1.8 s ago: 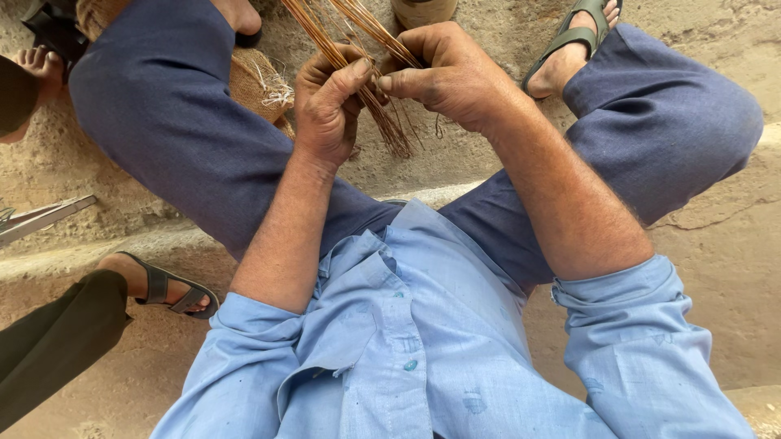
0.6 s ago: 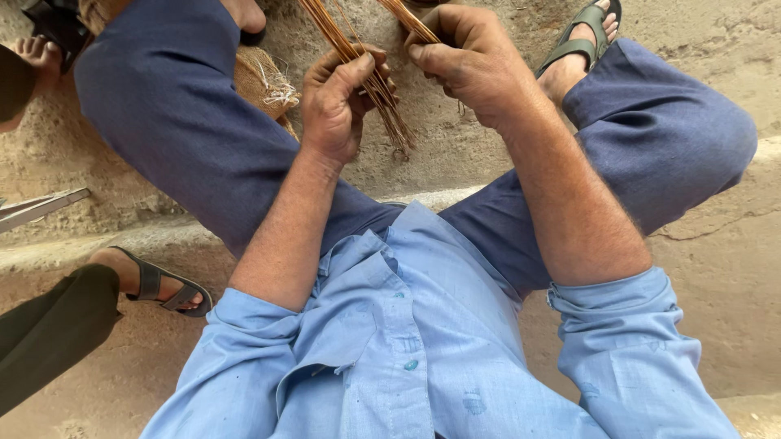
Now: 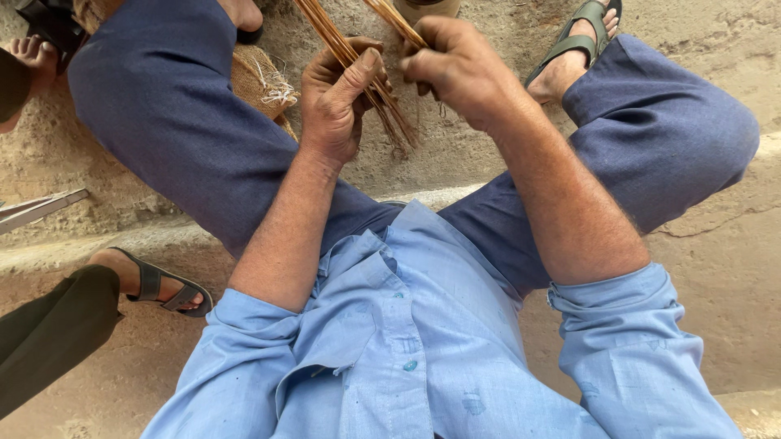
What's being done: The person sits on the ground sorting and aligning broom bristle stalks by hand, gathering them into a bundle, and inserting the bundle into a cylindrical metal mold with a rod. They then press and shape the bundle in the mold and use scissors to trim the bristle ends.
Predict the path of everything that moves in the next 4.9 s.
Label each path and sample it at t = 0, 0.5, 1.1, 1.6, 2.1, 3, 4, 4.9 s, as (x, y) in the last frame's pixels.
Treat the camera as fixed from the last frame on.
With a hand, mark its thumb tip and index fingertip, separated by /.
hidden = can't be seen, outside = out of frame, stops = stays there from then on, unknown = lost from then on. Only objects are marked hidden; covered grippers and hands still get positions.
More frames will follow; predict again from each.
bundle of copper-colored strands: (347, 49) (353, 34) (346, 34) (341, 33) (341, 28) (338, 29) (340, 28) (338, 21)
left hand: (370, 59)/(372, 49) (370, 48)/(371, 45) (364, 46)/(369, 47) (361, 45)/(362, 49) (365, 42)/(364, 46) (366, 44)/(368, 45) (357, 42)/(358, 37) (362, 40)/(367, 39)
right hand: (406, 62)/(406, 62) (402, 68)/(404, 65) (400, 94)/(394, 84) (402, 81)/(400, 73) (401, 72)/(403, 66) (406, 73)/(401, 67) (388, 76)/(388, 68) (396, 71)/(386, 56)

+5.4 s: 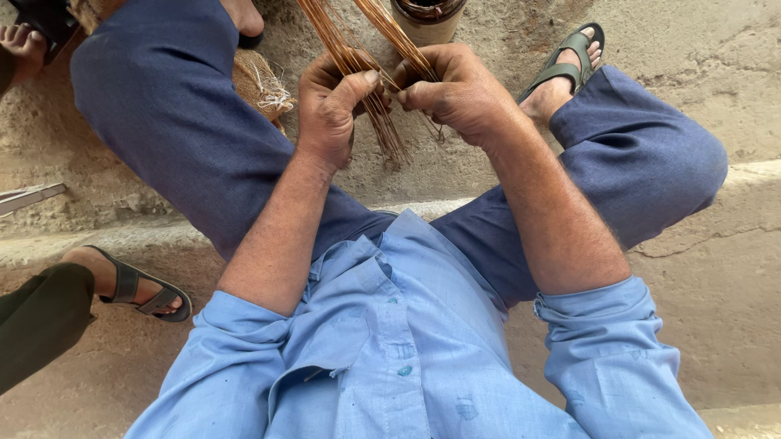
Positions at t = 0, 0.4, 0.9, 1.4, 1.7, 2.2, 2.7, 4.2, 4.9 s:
bundle of copper-colored strands: (347, 56) (350, 54) (381, 42) (398, 44) (398, 43) (399, 44) (396, 43) (391, 52) (386, 49)
left hand: (370, 76)/(370, 68) (370, 71)/(372, 63) (370, 66)/(372, 60) (370, 67)/(374, 63) (369, 66)/(370, 63) (368, 66)/(370, 65) (370, 62)/(369, 58) (358, 59)/(359, 52) (358, 73)/(364, 61)
right hand: (404, 101)/(395, 87) (406, 91)/(397, 80) (396, 93)/(397, 82) (406, 87)/(397, 73) (394, 91)/(391, 79) (397, 95)/(395, 82) (390, 95)/(388, 81) (381, 93)/(377, 83) (374, 106)/(376, 95)

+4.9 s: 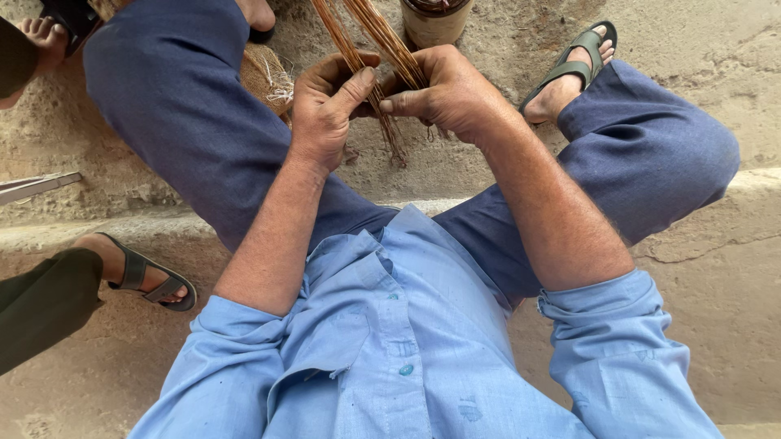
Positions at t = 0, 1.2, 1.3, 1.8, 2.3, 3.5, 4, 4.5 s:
bundle of copper-colored strands: (395, 49) (410, 41) (411, 41) (405, 45) (408, 44) (406, 47) (404, 43) (391, 50)
right hand: (382, 106)/(384, 94) (404, 88)/(401, 82) (405, 90)/(402, 82) (393, 103)/(397, 95) (397, 83)/(395, 83) (394, 98)/(393, 86) (401, 85)/(400, 83) (385, 106)/(380, 92)

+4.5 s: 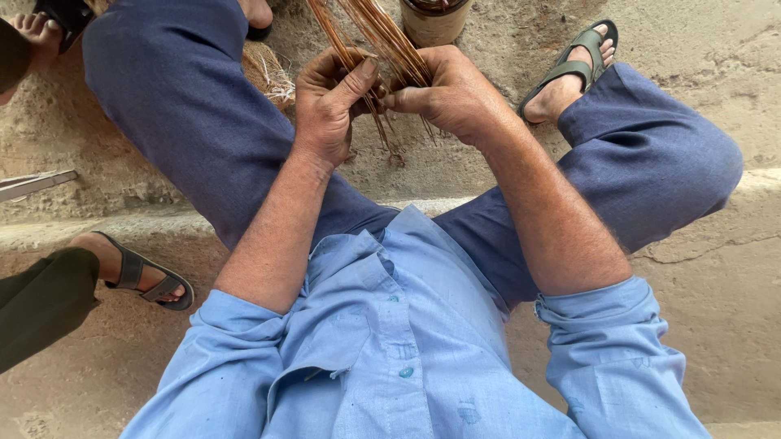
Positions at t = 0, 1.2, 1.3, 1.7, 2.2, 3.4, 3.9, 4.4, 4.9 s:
bundle of copper-colored strands: (395, 45) (379, 42) (384, 50) (400, 39) (384, 45) (390, 58) (391, 56) stops
left hand: (367, 65)/(369, 60) (365, 61)/(360, 66) (365, 63)/(360, 64) (350, 72)/(351, 80) (361, 69)/(370, 71) (361, 72)/(365, 81) (356, 72)/(359, 79) (357, 72)/(358, 77) (358, 74)/(359, 83)
right hand: (388, 102)/(383, 88) (387, 99)/(377, 88) (381, 115)/(382, 99) (398, 81)/(394, 63) (374, 106)/(378, 100) (392, 125)/(393, 116) (386, 130)/(377, 96) (388, 114)/(385, 103) (389, 110)/(392, 106)

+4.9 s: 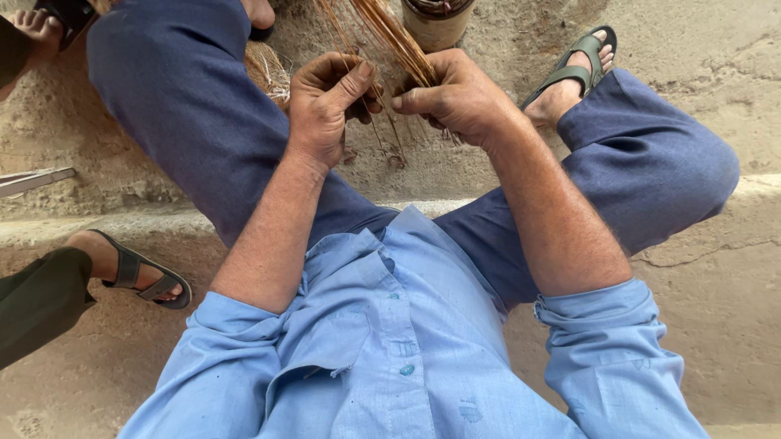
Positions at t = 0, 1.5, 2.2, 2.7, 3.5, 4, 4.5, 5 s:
bundle of copper-colored strands: (403, 46) (392, 41) outside outside outside outside outside outside
left hand: (366, 67)/(366, 76) (354, 57)/(376, 74) (366, 50)/(371, 41) outside outside unknown
right hand: (395, 103)/(399, 99) (391, 108)/(395, 109) (393, 108)/(381, 94) (350, 123)/(364, 119) (345, 141)/(355, 115) (348, 96)/(359, 72) outside outside

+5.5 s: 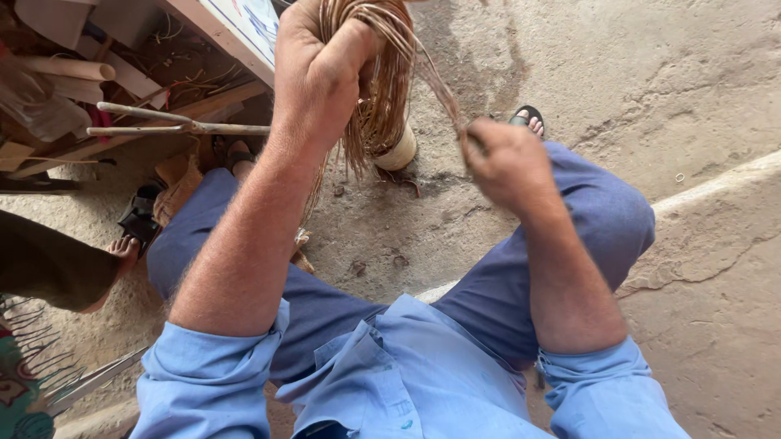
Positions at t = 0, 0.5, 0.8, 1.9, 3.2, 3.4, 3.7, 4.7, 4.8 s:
bundle of copper-colored strands: (384, 55) (433, 74) (427, 69) (347, 121) (335, 160) (375, 190) (420, 167) (409, 170) (407, 170)
left hand: (362, 34)/(373, 42) (416, 96)/(438, 78) (397, 61)/(419, 52) (353, 113)/(363, 57) (105, 196)/(209, 113) (212, 218)/(264, 148) (382, 262)/(392, 215) (377, 211)/(363, 183) (382, 212)/(366, 178)
right hand: (464, 140)/(469, 138) (530, 145)/(594, 30) (439, 205)/(444, 82) (377, 201)/(373, 176) (393, 153)/(393, 146) (402, 140)/(406, 143) (409, 111)/(419, 114) (425, 137)/(428, 142) (423, 135)/(423, 140)

